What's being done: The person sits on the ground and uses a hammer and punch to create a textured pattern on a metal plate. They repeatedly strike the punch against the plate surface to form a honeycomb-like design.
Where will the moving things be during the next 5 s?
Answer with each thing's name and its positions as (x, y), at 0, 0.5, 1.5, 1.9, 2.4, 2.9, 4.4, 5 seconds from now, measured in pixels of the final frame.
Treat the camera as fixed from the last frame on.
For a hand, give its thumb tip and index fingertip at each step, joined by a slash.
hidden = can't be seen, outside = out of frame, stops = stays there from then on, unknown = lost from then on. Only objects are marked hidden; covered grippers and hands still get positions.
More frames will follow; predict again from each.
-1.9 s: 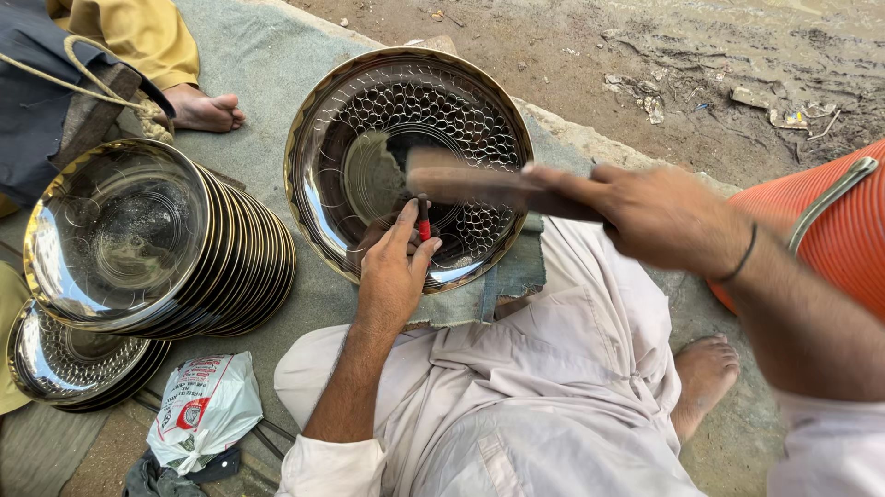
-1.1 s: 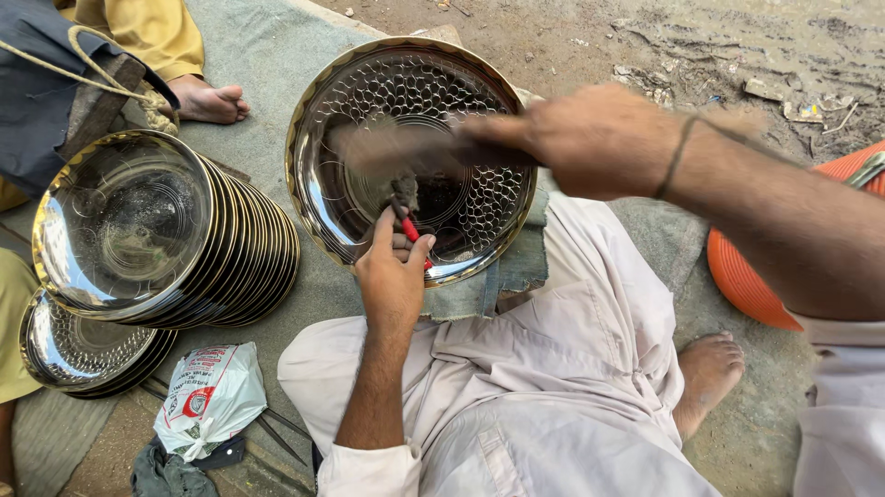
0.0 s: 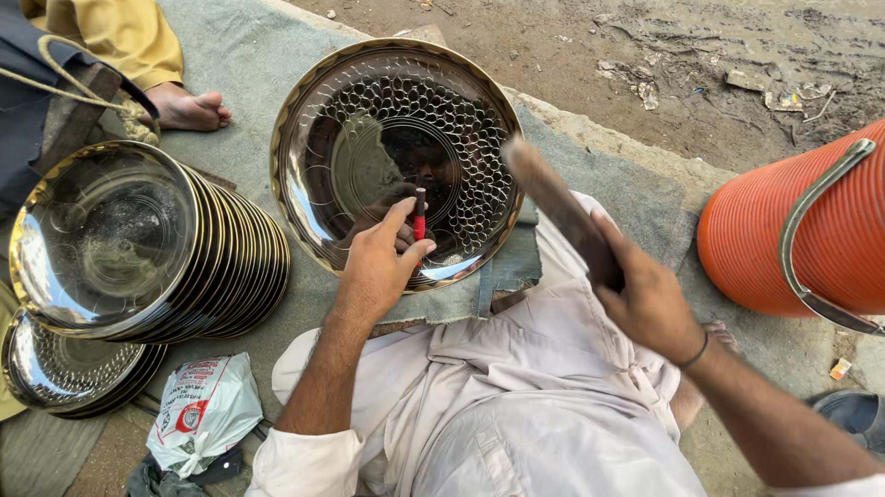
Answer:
dark wooden mallet stick: (592, 248) (526, 150) (592, 183) (522, 136) (453, 118) (584, 159) (512, 126) (493, 115)
metal punch with red grip: (419, 224) (409, 225) (433, 223) (404, 232) (398, 236) (427, 223) (409, 235) (404, 237)
left hand: (433, 245)/(414, 198) (428, 247)/(401, 207) (444, 243)/(426, 197) (425, 242)/(393, 216) (419, 238)/(382, 218) (445, 239)/(417, 200) (429, 243)/(398, 221) (426, 236)/(393, 223)
right hand: (595, 285)/(601, 213) (556, 187)/(479, 112) (599, 205)/(543, 143) (520, 146)/(451, 128) (482, 136)/(369, 70) (582, 173)/(502, 137) (522, 137)/(433, 127) (492, 127)/(410, 115)

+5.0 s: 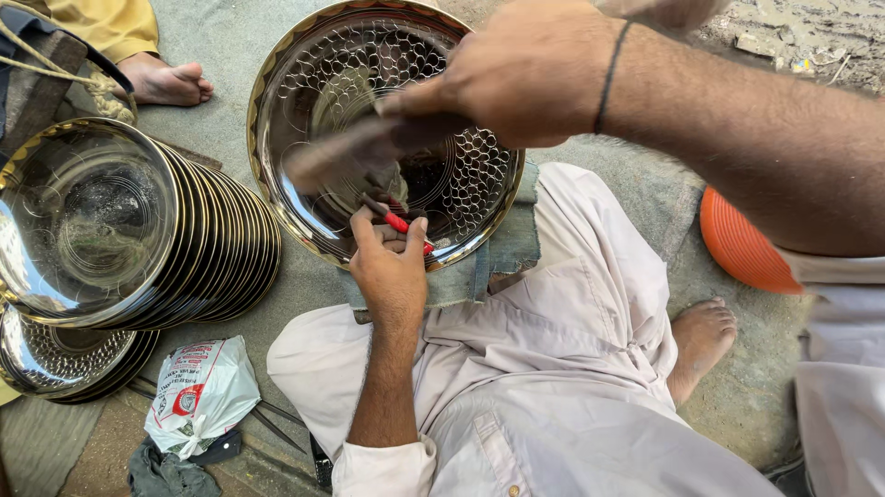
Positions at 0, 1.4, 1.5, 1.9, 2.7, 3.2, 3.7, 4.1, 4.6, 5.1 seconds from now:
dark wooden mallet stick: (491, 94) (499, 96) (508, 115) (423, 118) (616, 98) (503, 91) (613, 106) (646, 260) (647, 269) (618, 212)
metal punch with red grip: (397, 224) (403, 222) (403, 226) (398, 233) (432, 207) (417, 222) (441, 203) (492, 209) (499, 217) (445, 196)
left hand: (420, 222)/(386, 208) (426, 229)/(393, 209) (427, 231)/(394, 217) (423, 228)/(389, 227) (454, 220)/(432, 187) (442, 225)/(412, 214) (464, 216)/(446, 190) (501, 232)/(504, 183) (490, 237)/(512, 198) (461, 209)/(438, 168)
right hand: (490, 107)/(401, 94) (493, 116)/(423, 110) (471, 121)/(396, 131) (436, 141)/(332, 117) (638, 125)/(542, 60) (496, 94)/(390, 96) (606, 127)/(501, 92) (645, 300)/(645, 213) (644, 305)/(666, 232) (603, 259)/(636, 176)

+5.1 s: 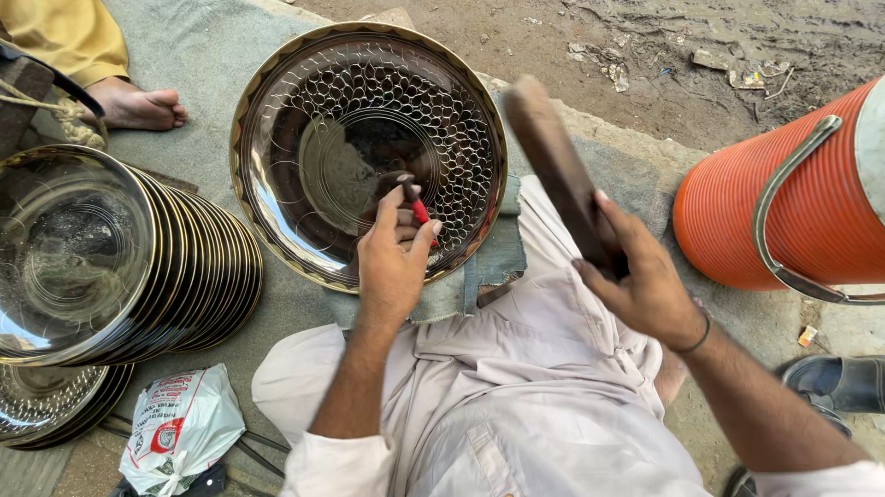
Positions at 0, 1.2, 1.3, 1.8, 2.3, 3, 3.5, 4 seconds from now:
dark wooden mallet stick: (588, 221) (607, 252) (617, 265) (634, 262) (603, 233) (532, 147) (631, 271) (581, 220)
metal punch with red grip: (419, 210) (473, 227) (475, 235) (471, 227) (450, 214) (434, 198) (467, 210) (446, 208)
left hand: (436, 222)/(411, 182) (468, 246)/(483, 204) (472, 254)/(485, 216) (463, 244)/(484, 206) (456, 229)/(456, 184) (445, 215)/(429, 173) (462, 228)/(479, 184) (453, 226)/(448, 183)
right hand: (576, 267)/(603, 186) (616, 283)/(620, 238) (608, 300)/(612, 255) (595, 293)/(623, 272) (611, 263)/(610, 217) (559, 184)/(542, 138) (598, 305)/(629, 250) (586, 255)/(573, 180)

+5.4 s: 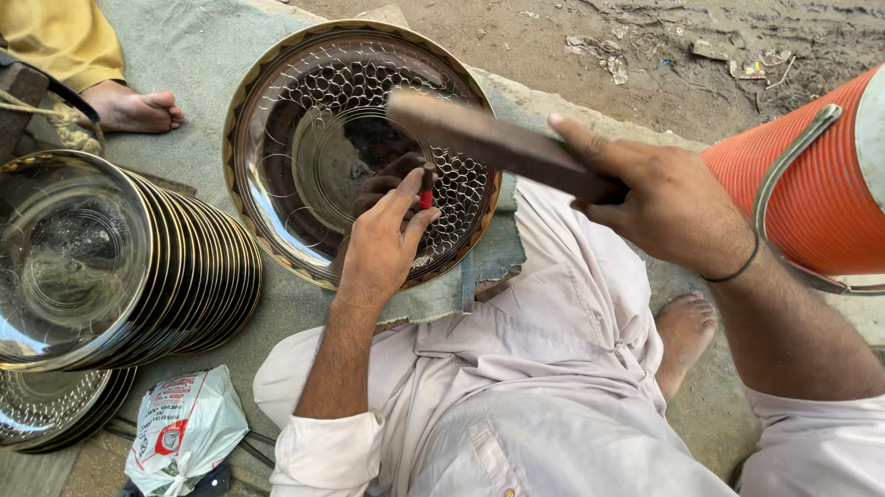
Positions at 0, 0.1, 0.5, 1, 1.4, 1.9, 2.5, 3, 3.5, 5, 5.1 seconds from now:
dark wooden mallet stick: (574, 171) (594, 126) (566, 141) (626, 258) (616, 273) (560, 161) (485, 152) (645, 157) (533, 175) (516, 136) (529, 144)
metal punch with red grip: (426, 197) (423, 199) (413, 202) (452, 202) (460, 214) (405, 197) (355, 223) (425, 215) (395, 215) (415, 237) (409, 243)
left hand: (436, 212)/(420, 169) (434, 212)/(419, 167) (429, 216)/(401, 176) (454, 224)/(472, 173) (450, 226)/(477, 197) (421, 208)/(393, 170) (374, 228)/(335, 195) (431, 229)/(432, 177) (409, 224)/(381, 188) (436, 245)/(400, 218) (430, 247)/(400, 230)
right hand: (565, 210)/(561, 114) (562, 193)/(574, 81) (561, 183)/(527, 88) (604, 294)/(626, 215) (587, 297)/(626, 238) (554, 187)/(513, 110) (487, 193)/(498, 112) (576, 247)/(605, 197) (552, 211)/(491, 137) (551, 183)/(491, 104) (531, 172)/(455, 150)

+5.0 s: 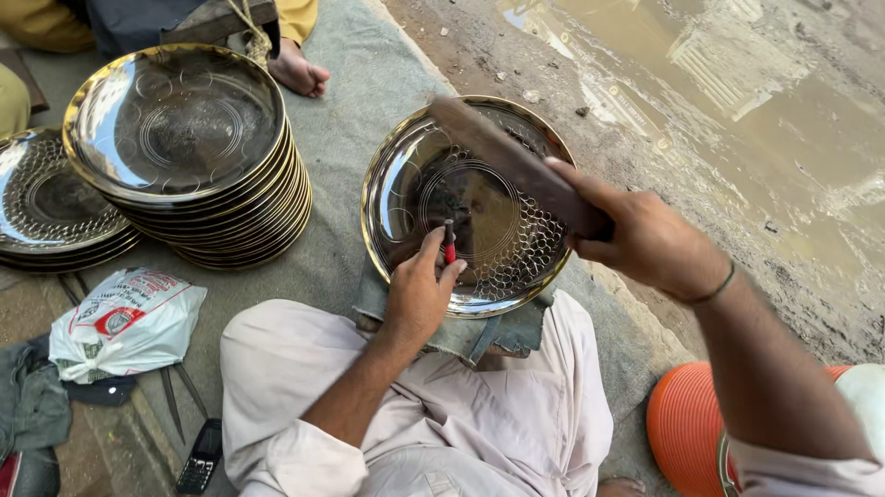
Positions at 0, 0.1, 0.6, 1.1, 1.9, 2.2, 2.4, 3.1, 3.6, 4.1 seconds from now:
dark wooden mallet stick: (570, 204) (580, 212) (523, 164) (585, 202) (596, 380) (611, 357) (607, 343) (522, 167) (504, 154) (621, 240)
metal punch with red grip: (449, 250) (441, 253) (424, 249) (449, 241) (480, 244) (486, 264) (483, 255) (425, 234) (425, 234) (472, 226)
left hand: (463, 264)/(445, 229) (457, 264)/(438, 240) (442, 258)/(415, 231) (459, 257)/(446, 215) (480, 266)/(504, 225) (478, 280)/(512, 260) (478, 272)/(509, 246) (443, 241)/(418, 218) (442, 240)/(414, 217) (475, 241)/(474, 200)
right hand: (581, 250)/(561, 175) (572, 233)/(522, 194) (519, 194)/(462, 124) (591, 249)/(571, 168) (571, 401)/(613, 355) (577, 379)/(620, 339) (575, 364)/(624, 314) (546, 201)/(493, 159) (514, 188)/(468, 124) (616, 272)/(605, 213)

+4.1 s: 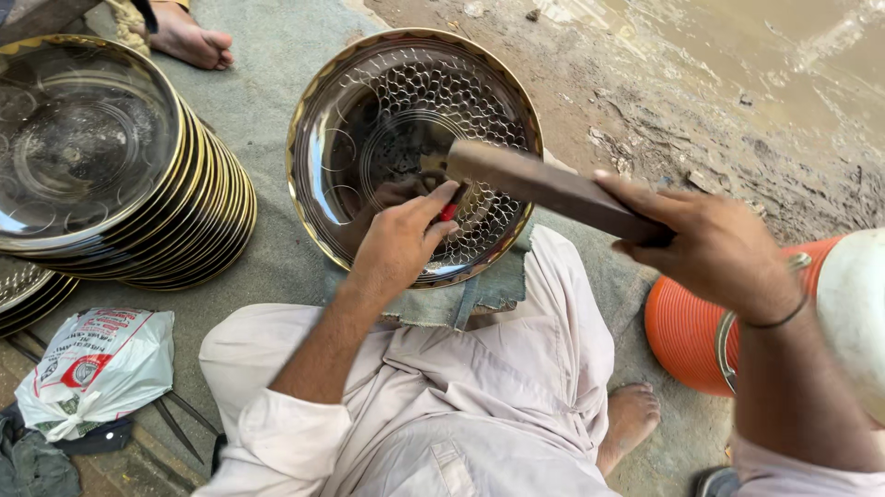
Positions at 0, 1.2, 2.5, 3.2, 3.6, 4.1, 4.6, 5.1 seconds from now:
dark wooden mallet stick: (615, 217) (551, 162) (612, 324) (590, 342) (581, 297) (551, 142) (579, 203) (567, 346)
metal punch with red grip: (451, 208) (448, 209) (482, 248) (472, 253) (447, 241) (406, 208) (442, 219) (465, 261)
left hand: (456, 226)/(452, 179) (458, 227)/(448, 187) (474, 259)/(513, 239) (461, 262)/(498, 249) (447, 259)/(464, 217) (420, 219)/(395, 185) (449, 238)/(449, 188) (449, 272)/(487, 259)
right hand: (611, 251)/(598, 187) (574, 210)/(535, 129) (586, 346)/(625, 293) (576, 370)/(596, 320) (569, 324)/(579, 259) (565, 164)/(501, 118) (585, 238)/(575, 150) (554, 368)/(574, 312)

